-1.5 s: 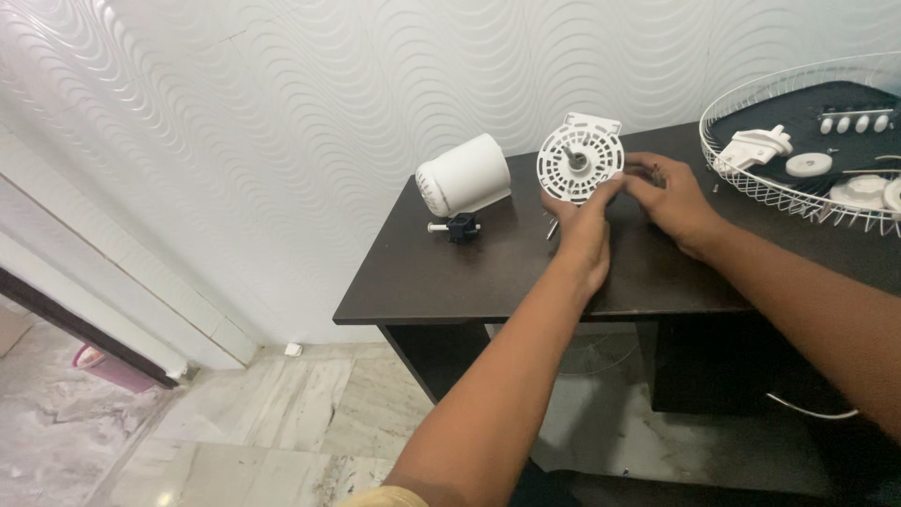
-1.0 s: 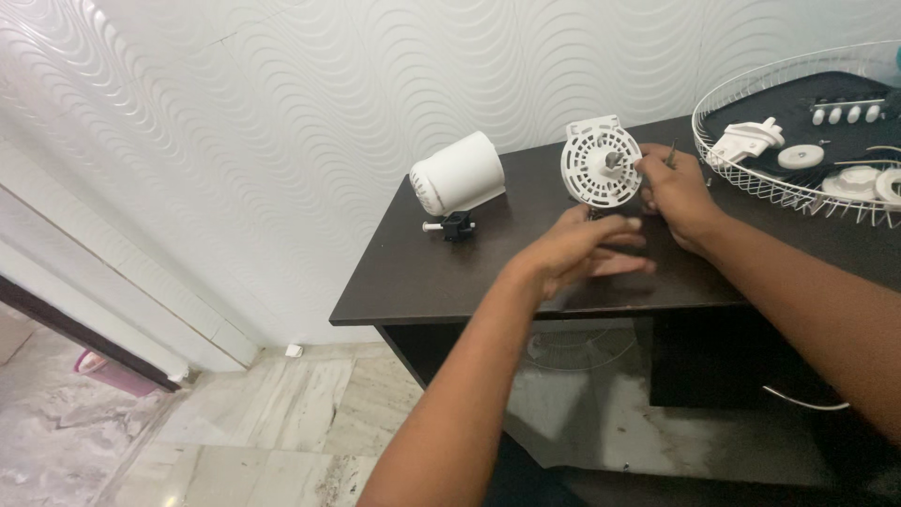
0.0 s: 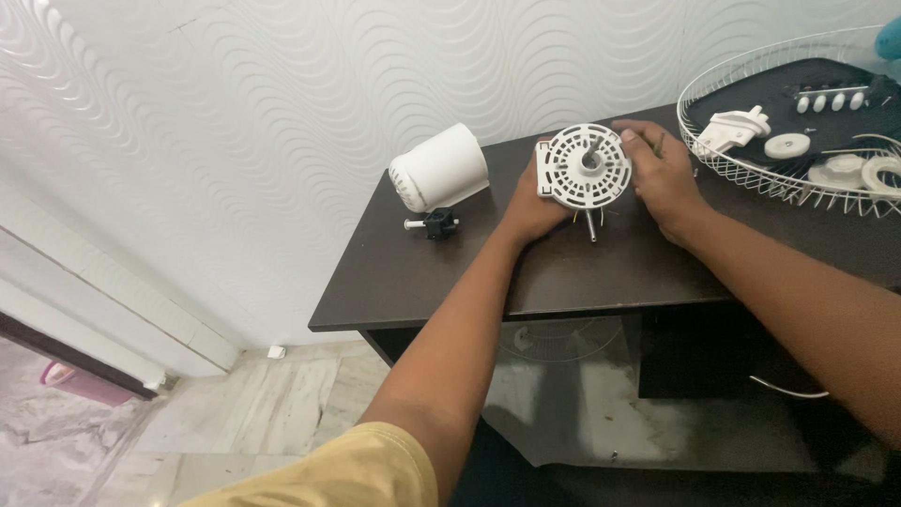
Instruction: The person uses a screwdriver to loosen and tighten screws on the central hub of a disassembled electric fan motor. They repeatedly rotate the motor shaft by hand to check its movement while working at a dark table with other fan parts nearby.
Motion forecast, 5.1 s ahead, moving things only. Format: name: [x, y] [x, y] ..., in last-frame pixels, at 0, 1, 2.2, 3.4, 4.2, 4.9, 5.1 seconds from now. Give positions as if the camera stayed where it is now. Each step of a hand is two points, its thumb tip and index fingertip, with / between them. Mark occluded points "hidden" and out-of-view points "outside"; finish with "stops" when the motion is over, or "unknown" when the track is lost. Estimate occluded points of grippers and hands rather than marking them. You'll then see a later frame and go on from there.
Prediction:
white slotted round motor cover: [586, 166] [578, 167] [589, 164] [670, 86] [641, 116] [577, 158] [571, 170]
grey metal fan motor with shaft: [586, 175] [577, 175] [567, 176] [559, 181] [560, 179] [557, 182] [557, 186]
green-handled screwdriver: [659, 145] [636, 175] [631, 164] [750, 88] [731, 101] [642, 133] [630, 143]
left hand: [586, 202]/[568, 145] [582, 192]/[561, 150] [590, 208]/[558, 156] stops
right hand: [628, 140]/[616, 136] [608, 176]/[609, 146] [595, 164]/[605, 148] [693, 90]/[657, 96] [649, 116]/[635, 118] [590, 172]/[584, 143] [581, 179]/[579, 152]

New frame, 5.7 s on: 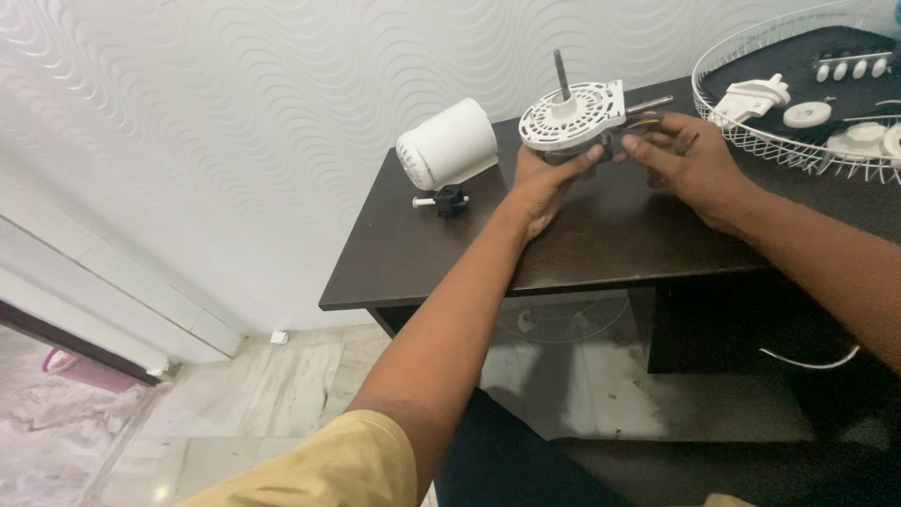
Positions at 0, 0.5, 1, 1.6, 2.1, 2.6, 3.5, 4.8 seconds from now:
white slotted round motor cover: [570, 114] [607, 125] [613, 124] [619, 120] [619, 122] [627, 124] stops
grey metal fan motor with shaft: [577, 142] [609, 156] [616, 147] [620, 145] [621, 145] stops
left hand: [596, 156]/[581, 122] [617, 177]/[594, 123] [590, 175]/[561, 51] [632, 175]/[604, 57] [633, 183]/[595, 55] [574, 144]/[533, 147] [600, 129]/[614, 119] [654, 183]/[570, 82]
right hand: [629, 150]/[626, 143] [616, 194]/[620, 146] [616, 194]/[630, 125] [615, 191]/[626, 127] [620, 184]/[634, 122] [619, 189]/[636, 122] [622, 179]/[644, 121] [631, 178]/[637, 126]

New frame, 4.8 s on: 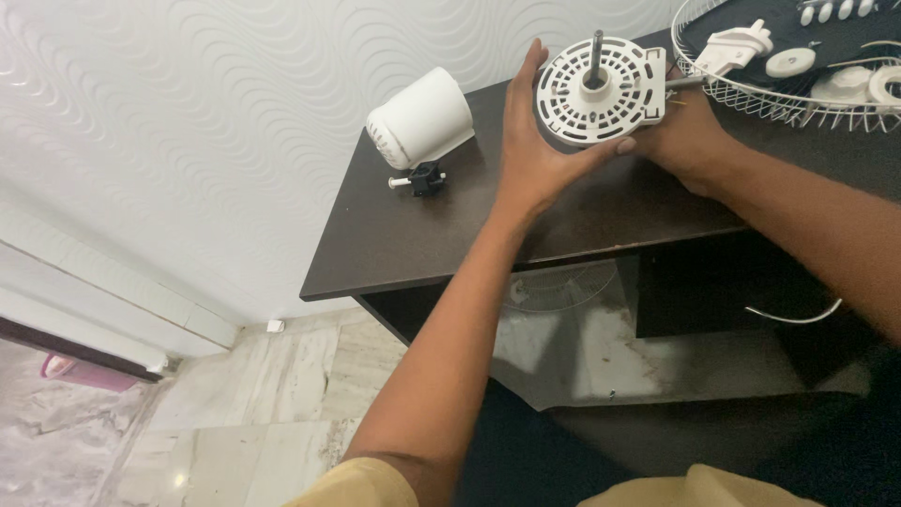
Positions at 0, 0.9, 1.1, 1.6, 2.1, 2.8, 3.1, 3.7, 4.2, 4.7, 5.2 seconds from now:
white slotted round motor cover: [597, 92] [601, 87] [601, 88] [600, 87] [600, 87] [597, 89] [596, 88] [584, 101] [563, 90] [552, 93] [548, 92]
grey metal fan motor with shaft: [598, 113] [602, 107] [603, 108] [601, 107] [601, 107] [599, 109] [598, 108] [585, 123] [568, 119] [557, 121] [554, 119]
left hand: [628, 147]/[532, 43] [623, 150]/[554, 39] [623, 149]/[555, 42] [622, 148]/[552, 43] [624, 144]/[551, 44] [624, 143]/[548, 48] [622, 143]/[548, 46] [526, 91]/[555, 89] [529, 100]/[564, 91] [525, 102]/[540, 95] [524, 105]/[539, 102]
right hand: [605, 143]/[608, 86] [601, 145]/[608, 88] [599, 145]/[609, 86] [601, 144]/[609, 86] [601, 146]/[609, 88] [599, 146]/[609, 87] [599, 147]/[612, 83] [588, 163]/[599, 87] [577, 158]/[581, 88] [566, 158]/[567, 87] [560, 164]/[561, 93]

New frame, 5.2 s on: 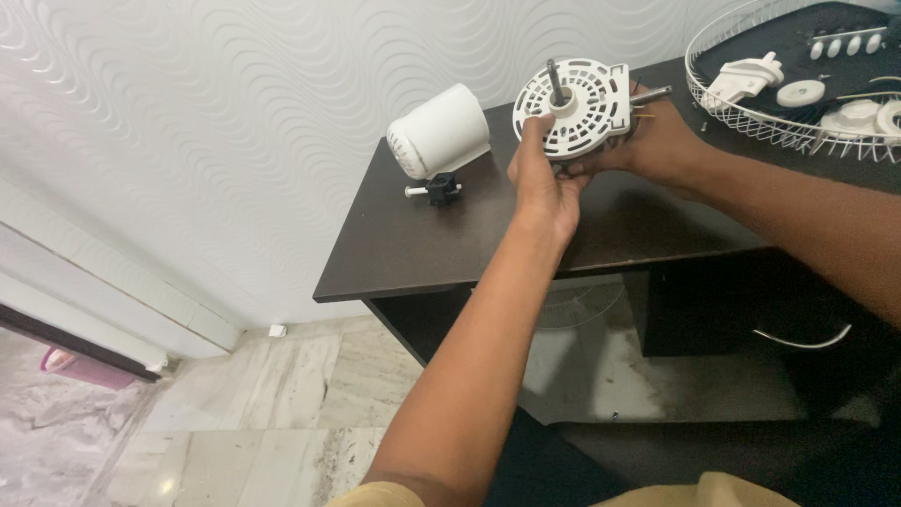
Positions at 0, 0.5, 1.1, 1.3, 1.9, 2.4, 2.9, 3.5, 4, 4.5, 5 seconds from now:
white slotted round motor cover: [569, 108] [541, 108] [552, 125] stops
grey metal fan motor with shaft: [573, 134] [544, 127] [556, 143] stops
left hand: [545, 119]/[558, 118] [521, 118]/[529, 117] [533, 136]/[541, 131] stops
right hand: [577, 177]/[580, 109] [602, 160]/[601, 56] [595, 162]/[578, 90] [595, 163]/[579, 89] [594, 167]/[581, 93] stops

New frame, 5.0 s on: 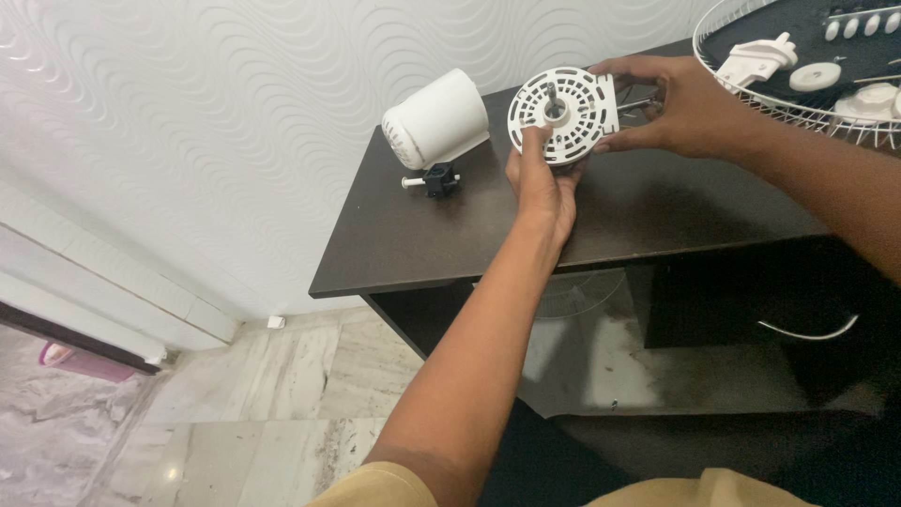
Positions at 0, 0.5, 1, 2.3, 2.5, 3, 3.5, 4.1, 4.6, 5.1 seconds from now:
white slotted round motor cover: [559, 115] [552, 110] [537, 91] [541, 100] [542, 102] [542, 102] [546, 102] stops
grey metal fan motor with shaft: [562, 132] [555, 128] [540, 110] [541, 113] [543, 114] [541, 114] [545, 115] stops
green-handled screwdriver: hidden hidden [707, 107] [702, 107] [699, 97] [645, 52] [643, 42] [611, 55] [600, 71] [595, 73]
small metal screw: hidden [686, 121] [686, 121] [649, 142] [632, 134] [583, 94] [587, 85] [578, 93] hidden hidden
left hand: [541, 126]/[543, 117] [535, 120]/[538, 114] [522, 99]/[522, 95] [526, 111]/[526, 104] [527, 112]/[527, 101] [526, 111]/[528, 101] [529, 113]/[531, 102] [532, 113]/[533, 101] [537, 108]/[536, 98] [536, 105]/[532, 97]
right hand: [606, 157]/[590, 78] [674, 30]/outside [702, 126]/[715, 133] [656, 155]/[658, 141] [638, 136]/[648, 133] [591, 103]/[594, 97] [593, 96]/[593, 87] [581, 102]/[592, 93] [580, 102]/[597, 91] [577, 104]/[584, 90]

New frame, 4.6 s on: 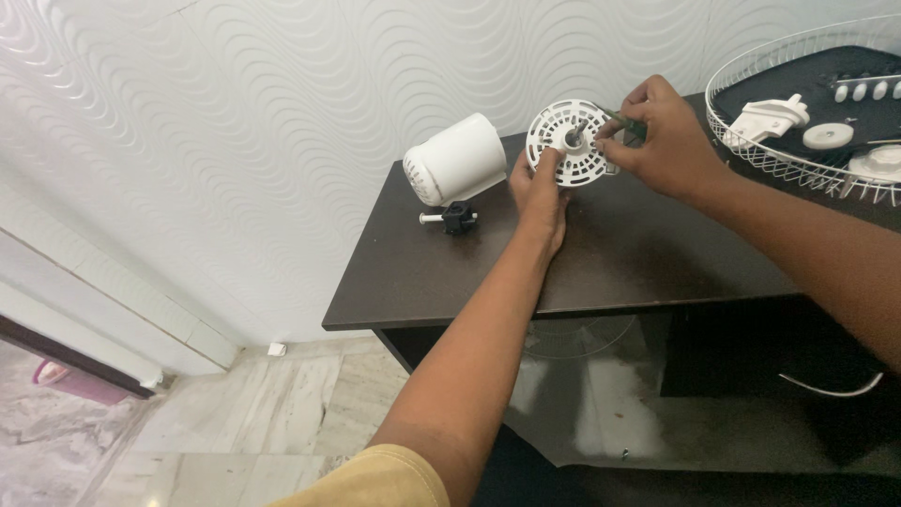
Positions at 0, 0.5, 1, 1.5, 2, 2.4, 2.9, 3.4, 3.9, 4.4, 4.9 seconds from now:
green-handled screwdriver: [619, 120] [615, 121] [607, 129] [608, 126] [610, 123] [605, 126] [601, 135] [602, 131] [604, 146] [642, 123] [653, 115]
right hand: [600, 146]/[616, 137] [597, 148]/[604, 136] [594, 148]/[600, 134] [596, 154]/[601, 132] [600, 151]/[606, 132] [594, 148]/[602, 137] [595, 155]/[599, 133] [592, 150]/[603, 135] [597, 158]/[601, 141] [619, 153]/[647, 125] [642, 130]/[641, 118]

